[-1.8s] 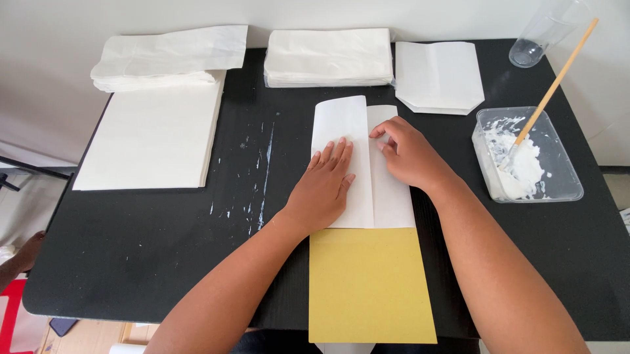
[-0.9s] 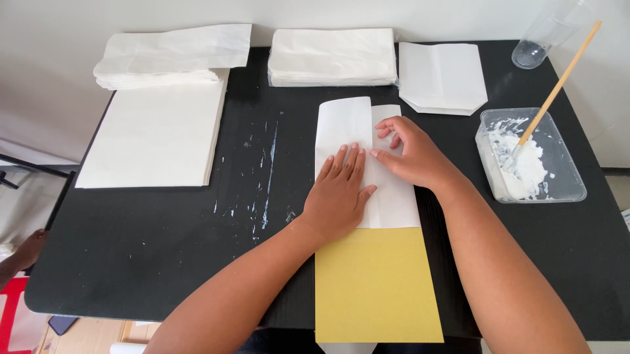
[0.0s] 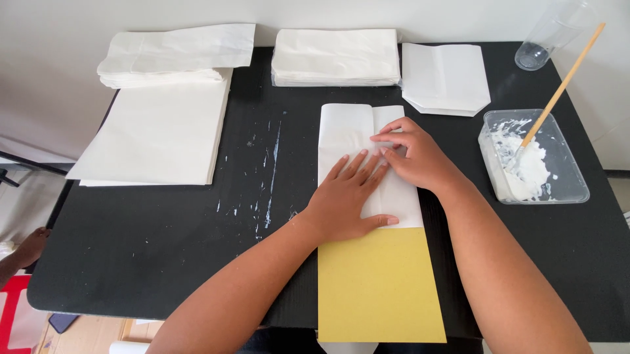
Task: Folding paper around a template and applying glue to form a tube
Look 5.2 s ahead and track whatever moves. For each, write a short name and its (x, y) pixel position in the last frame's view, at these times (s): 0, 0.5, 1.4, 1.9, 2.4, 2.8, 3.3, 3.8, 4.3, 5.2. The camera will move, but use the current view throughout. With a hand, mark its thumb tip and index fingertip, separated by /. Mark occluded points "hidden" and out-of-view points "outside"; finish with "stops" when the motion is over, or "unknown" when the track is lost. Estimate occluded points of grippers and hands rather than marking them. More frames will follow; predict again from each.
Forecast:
left hand: (398, 221)/(388, 165) (399, 231)/(391, 185) (397, 231)/(397, 179) (395, 235)/(393, 168) (376, 235)/(351, 158) (388, 242)/(367, 164) (418, 259)/(384, 188) (429, 273)/(400, 197) stops
right hand: (385, 150)/(373, 141) (338, 163)/(326, 143) (368, 126)/(361, 106) (393, 180)/(387, 155) (387, 180)/(392, 150) (387, 180)/(392, 150) (391, 179)/(392, 146) (394, 178)/(389, 149) (364, 159)/(355, 139) (314, 129)/(312, 114)

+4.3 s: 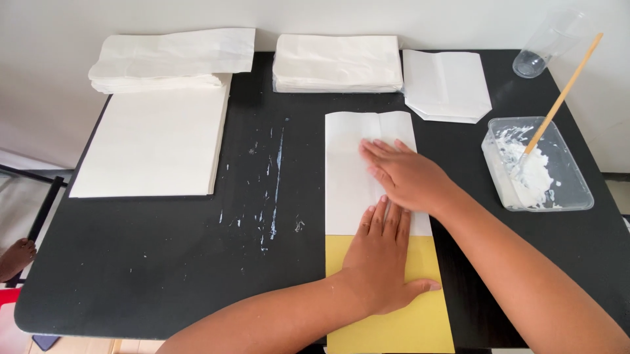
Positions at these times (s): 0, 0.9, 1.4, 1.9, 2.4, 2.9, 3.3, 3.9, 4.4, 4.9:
yellow cardboard template: (404, 313) (404, 313) (404, 313) (404, 313) (404, 313) (404, 313) (404, 313) (404, 313) (404, 313) (406, 293)
left hand: (439, 284)/(408, 208) (439, 284)/(408, 209) (436, 278)/(409, 209) (437, 275)/(427, 223) (356, 192)/(360, 158) (377, 197)/(354, 152) (372, 197)/(352, 150) (359, 139)/(332, 111) (367, 254)/(345, 202) (349, 261)/(343, 216)
right hand: (371, 168)/(360, 146) (318, 137)/(315, 121) (359, 139)/(351, 120) (423, 202)/(403, 189) (403, 226)/(390, 195) (396, 243)/(382, 211) (381, 254)/(369, 219) (386, 251)/(370, 217) (387, 251)/(370, 218) (392, 246)/(372, 213)

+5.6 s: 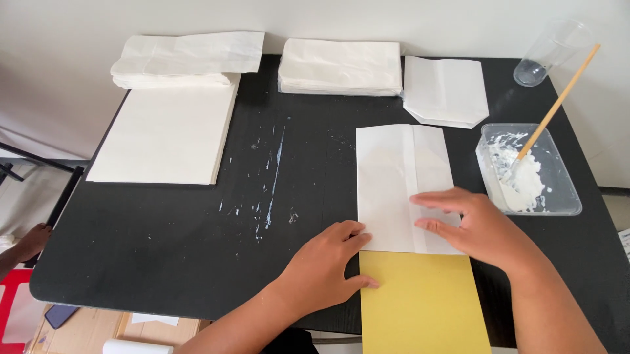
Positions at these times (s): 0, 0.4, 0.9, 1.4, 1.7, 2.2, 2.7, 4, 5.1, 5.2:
white paper sheet: (407, 187) (406, 188) (406, 187) (407, 187) (406, 188) (406, 186) (362, 188) stops
yellow cardboard template: (419, 294) (419, 294) (421, 281) stops
wooden glue brush: (554, 108) (554, 108) (554, 108) (554, 108) (554, 108) (554, 108) (558, 111) (622, 118) outside outside
left hand: (375, 285)/(368, 238) (360, 250)/(358, 205) (358, 233)/(361, 189) (357, 238)/(362, 195) (358, 238)/(365, 197) (358, 206)/(354, 161) (339, 214)/(344, 183) (337, 205)/(340, 190) stops
right hand: (420, 223)/(410, 202) (414, 208)/(427, 167) (409, 203)/(420, 169) (411, 199)/(421, 166) (410, 197)/(419, 165) (440, 178)/(411, 165) (541, 164)/(535, 163) (589, 127)/(605, 122) (622, 117)/outside outside

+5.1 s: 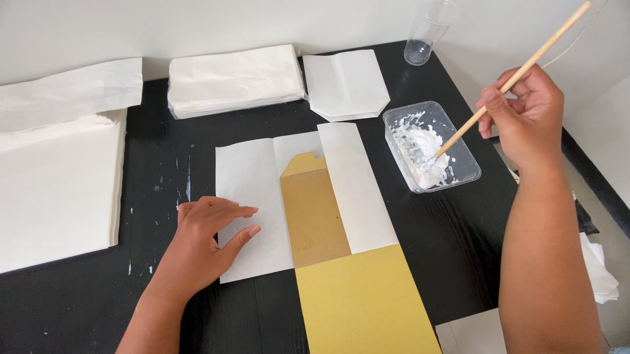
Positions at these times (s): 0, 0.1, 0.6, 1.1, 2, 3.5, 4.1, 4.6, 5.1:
wooden glue brush: (510, 83) (516, 82) (510, 88) (513, 84) (519, 84) (537, 91) (507, 96) (298, 99) (245, 129)
left hand: (255, 233)/(256, 215) (255, 233)/(256, 215) (255, 234)/(257, 215) (255, 234)/(257, 215) (254, 235)/(256, 216) (256, 236)/(257, 216) (381, 311)/(378, 244) (359, 286)/(331, 216) (359, 275)/(316, 214)
right hand: (486, 84)/(499, 91) (493, 78)/(504, 88) (502, 72)/(510, 86) (501, 77)/(495, 78) (506, 76)/(497, 79) (576, 63)/(550, 68) (548, 74)/(537, 73) (299, 40)/(309, 57) (217, 100)/(218, 97)

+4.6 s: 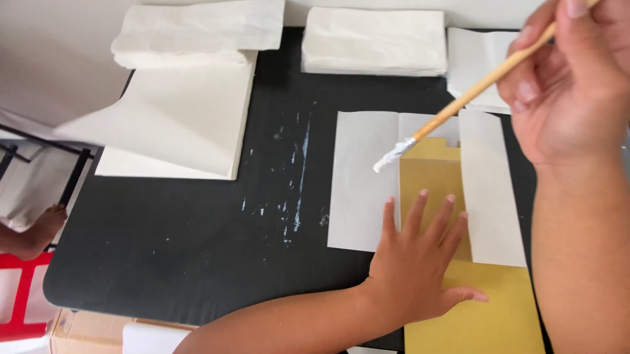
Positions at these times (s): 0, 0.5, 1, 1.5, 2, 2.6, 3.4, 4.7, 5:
wooden glue brush: (492, 77) (410, 99) (391, 111) (359, 132) (359, 132) (366, 121) (362, 129) (377, 114) (370, 125)
left hand: (485, 300)/(464, 215) (472, 286)/(437, 207) stops
right hand: (570, 1)/(561, 27) (421, 59)/(414, 56) (377, 107)/(380, 99) (342, 146)/(341, 137) (343, 141)/(342, 136) (347, 135)/(347, 128) (349, 133)/(347, 126) (362, 116)/(361, 114) (359, 123)/(358, 119)

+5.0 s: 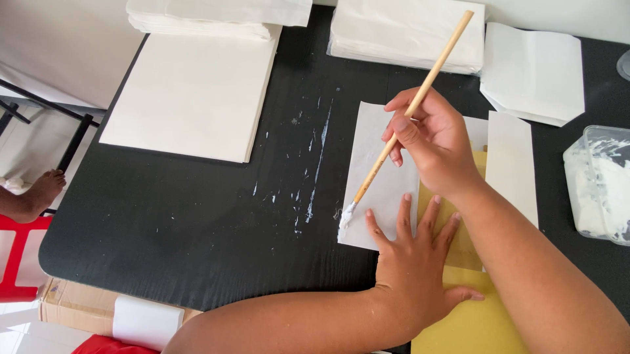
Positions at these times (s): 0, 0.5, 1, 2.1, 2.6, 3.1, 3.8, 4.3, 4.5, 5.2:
wooden glue brush: (406, 119) (430, 104) (427, 106) (444, 94) (443, 97) (437, 97) (444, 91) (432, 93) (442, 87) (441, 89)
right hand: (396, 115)/(392, 111) (418, 101)/(412, 97) (417, 99)/(412, 96) (429, 90)/(425, 88) (431, 91)/(426, 89) (427, 91)/(423, 89) (435, 74)/(428, 87) (422, 88)/(417, 86) (430, 83)/(426, 83) (427, 86)/(425, 86)

